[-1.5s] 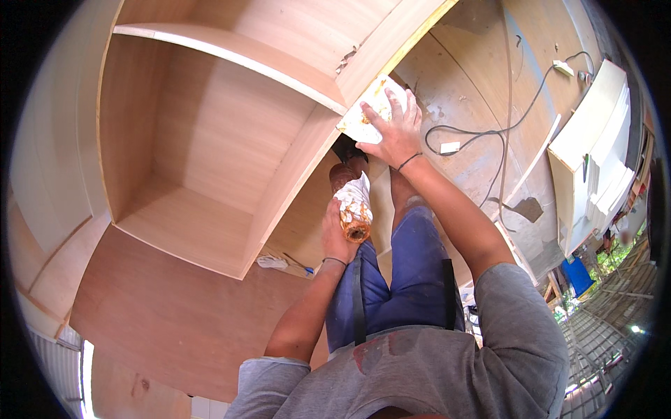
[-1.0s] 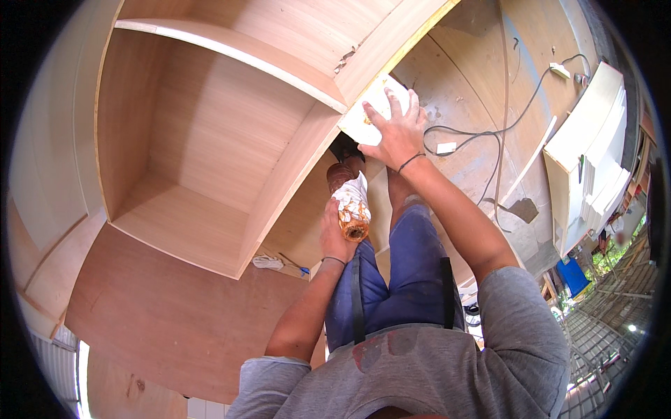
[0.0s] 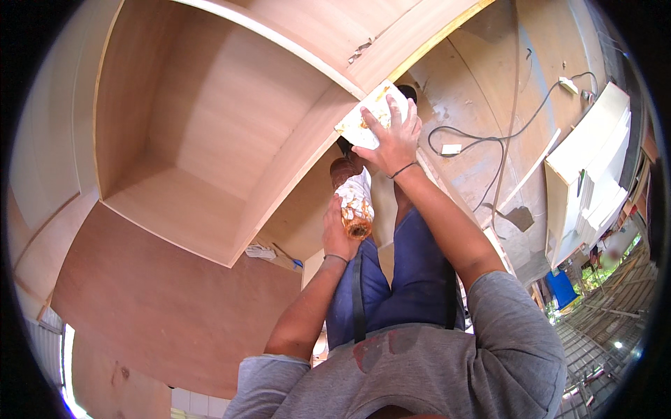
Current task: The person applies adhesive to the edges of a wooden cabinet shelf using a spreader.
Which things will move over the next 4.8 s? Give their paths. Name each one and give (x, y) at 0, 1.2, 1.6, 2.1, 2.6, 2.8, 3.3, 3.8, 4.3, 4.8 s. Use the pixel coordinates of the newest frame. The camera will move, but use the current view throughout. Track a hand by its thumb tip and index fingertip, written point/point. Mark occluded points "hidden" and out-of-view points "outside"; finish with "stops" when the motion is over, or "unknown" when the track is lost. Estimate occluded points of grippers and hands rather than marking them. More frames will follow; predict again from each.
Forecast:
white glue spreader card: (372, 115) (577, 199) (647, 253) hidden (574, 365) (566, 365) (549, 366) (538, 374) (548, 390) hidden
glue bottle wrapped in white cloth: (353, 199) (371, 265) (322, 413) outside outside outside outside outside outside (487, 379)
left hand: (365, 228)/(337, 197) (391, 269)/(326, 274) outside/(264, 399) outside outside outside outside outside outside (513, 380)/(460, 373)
right hand: (357, 148)/(360, 110) (631, 192)/(554, 159) unknown

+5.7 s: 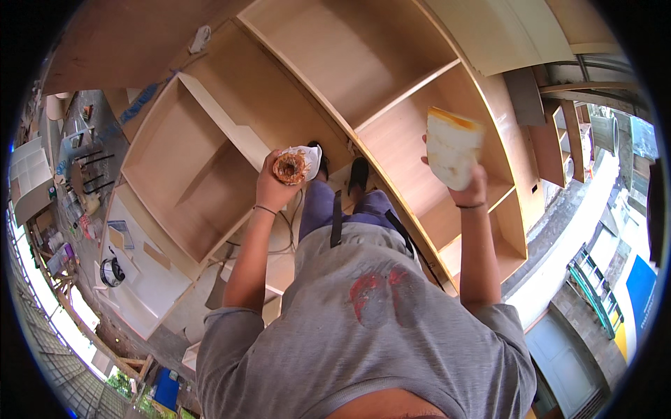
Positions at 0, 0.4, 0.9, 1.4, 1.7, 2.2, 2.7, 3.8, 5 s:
white glue spreader card: (453, 147) (379, 146) (373, 143) (372, 143) (371, 142) (372, 142) (373, 142) (389, 132) (385, 133)
glue bottle wrapped in white cloth: (298, 164) (329, 208) (332, 219) (333, 217) (332, 217) (332, 217) (331, 217) (330, 217) (323, 212)
left hand: (303, 180)/(279, 151) (335, 227)/(316, 205) (335, 244)/(319, 216) (336, 242)/(324, 214) (335, 242)/(323, 214) (334, 242)/(322, 213) (332, 241)/(321, 214) (332, 239)/(320, 214) (325, 232)/(312, 207)
right hand: (472, 162)/(444, 122) (366, 167)/(372, 140) (363, 161)/(367, 138) (361, 161)/(366, 139) (360, 161)/(366, 139) (362, 161)/(367, 139) (363, 160)/(366, 139) (379, 151)/(383, 129) (377, 153)/(379, 131)

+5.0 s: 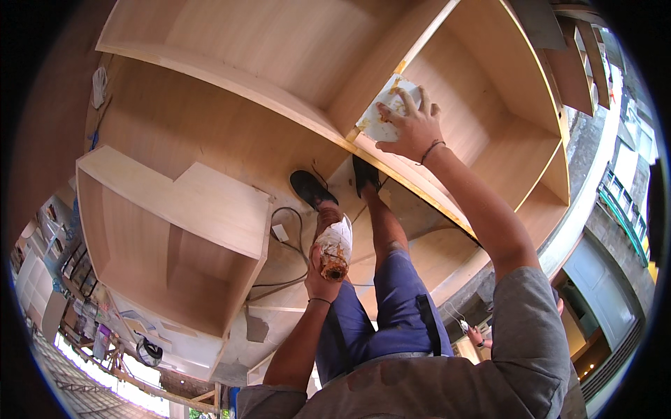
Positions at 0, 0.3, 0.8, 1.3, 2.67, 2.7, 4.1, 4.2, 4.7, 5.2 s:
white glue spreader card: (390, 109) (408, 124) (417, 67) (414, 71) (436, 42) (434, 40) (449, 23) stops
glue bottle wrapped in white cloth: (333, 245) (326, 238) (329, 230) (339, 230) stops
left hand: (345, 270)/(317, 245) (337, 263)/(309, 239) (340, 255)/(313, 232) (348, 253)/(322, 229) stops
right hand: (387, 145)/(380, 107) (401, 161)/(398, 124) (407, 100)/(403, 62) (408, 104)/(404, 68) (430, 74)/(426, 39) (429, 72)/(425, 37) unknown

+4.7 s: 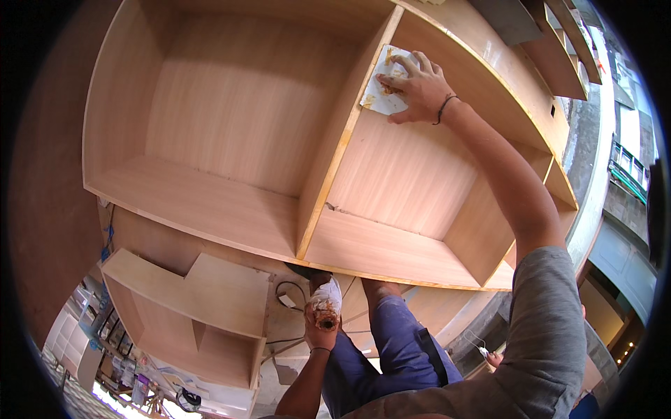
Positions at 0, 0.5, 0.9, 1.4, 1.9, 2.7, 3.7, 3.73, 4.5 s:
white glue spreader card: (390, 81) (388, 83) (407, 52) (404, 45) (404, 45) (418, 31) (413, 41) (410, 41) (422, 63)
right hand: (396, 118)/(379, 78) (395, 122)/(381, 83) (411, 88)/(394, 45) (410, 81)/(392, 40) (415, 81)/(396, 42) (429, 63)/(407, 27) (426, 74)/(404, 35) (424, 74)/(402, 35) (430, 100)/(413, 59)

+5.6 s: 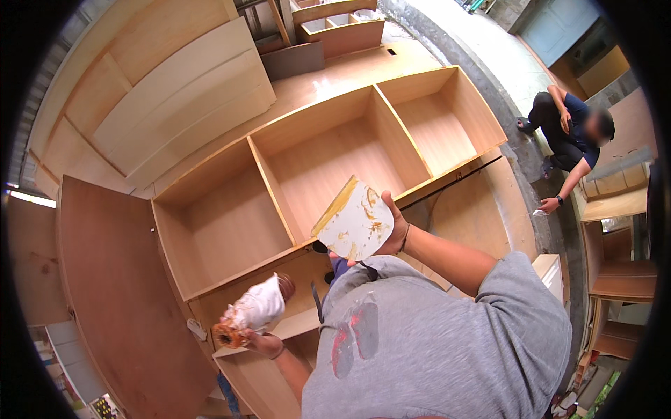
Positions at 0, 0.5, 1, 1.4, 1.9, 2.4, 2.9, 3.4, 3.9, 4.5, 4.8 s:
white glue spreader card: (354, 219) (330, 231) (356, 223) (348, 254) (342, 285) (336, 294) (337, 299) (335, 302) (318, 285) (290, 341) (260, 340)
glue bottle wrapped in white cloth: (255, 308) (234, 349) (280, 348) (299, 352) (294, 368) (300, 374) (299, 373) (300, 372) (312, 355) (315, 345) (291, 349)
left hand: (243, 332)/(222, 318) (208, 381)/(188, 347) (277, 336)/(262, 315) (313, 321)/(290, 315) (318, 344)/(282, 339) (320, 345)/(285, 341) (319, 344)/(282, 342) (317, 345)/(280, 341) (325, 332)/(293, 328) (319, 334)/(293, 335) (295, 342)/(270, 347)
right hand: (388, 188)/(332, 210) (361, 188)/(305, 224) (382, 177)/(330, 218) (357, 225)/(331, 259) (341, 262)/(335, 298) (331, 267)/(328, 306) (325, 278)/(324, 309) (323, 281)/(324, 311) (318, 265)/(310, 294) (278, 331)/(296, 342) (242, 328)/(266, 338)

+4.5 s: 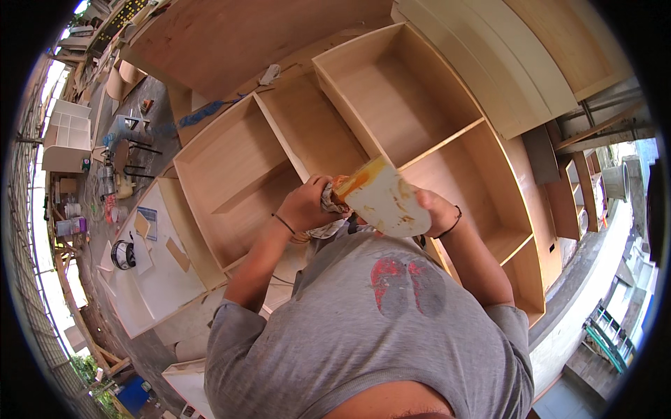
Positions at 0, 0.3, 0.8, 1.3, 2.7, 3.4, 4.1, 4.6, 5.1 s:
white glue spreader card: (384, 198) (368, 157) (381, 87) (402, 69) (376, 177) (378, 181) (376, 185) (369, 169) (371, 173)
glue bottle wrapped in white cloth: (326, 211) (318, 183) (332, 126) (349, 83) (288, 107) stops
left hand: (345, 215)/(333, 182) (331, 187)/(313, 157) (339, 136)/(326, 108) (351, 93)/(357, 66) (273, 104)/(294, 96) (266, 102)/(288, 92) stops
right hand: (424, 193)/(362, 199) (409, 143)/(354, 159) (414, 72)/(366, 97) (433, 70)/(384, 69) (360, 163)/(381, 174) (360, 169)/(382, 178) (359, 174)/(379, 183) (353, 158)/(375, 165) (354, 162)/(374, 171)

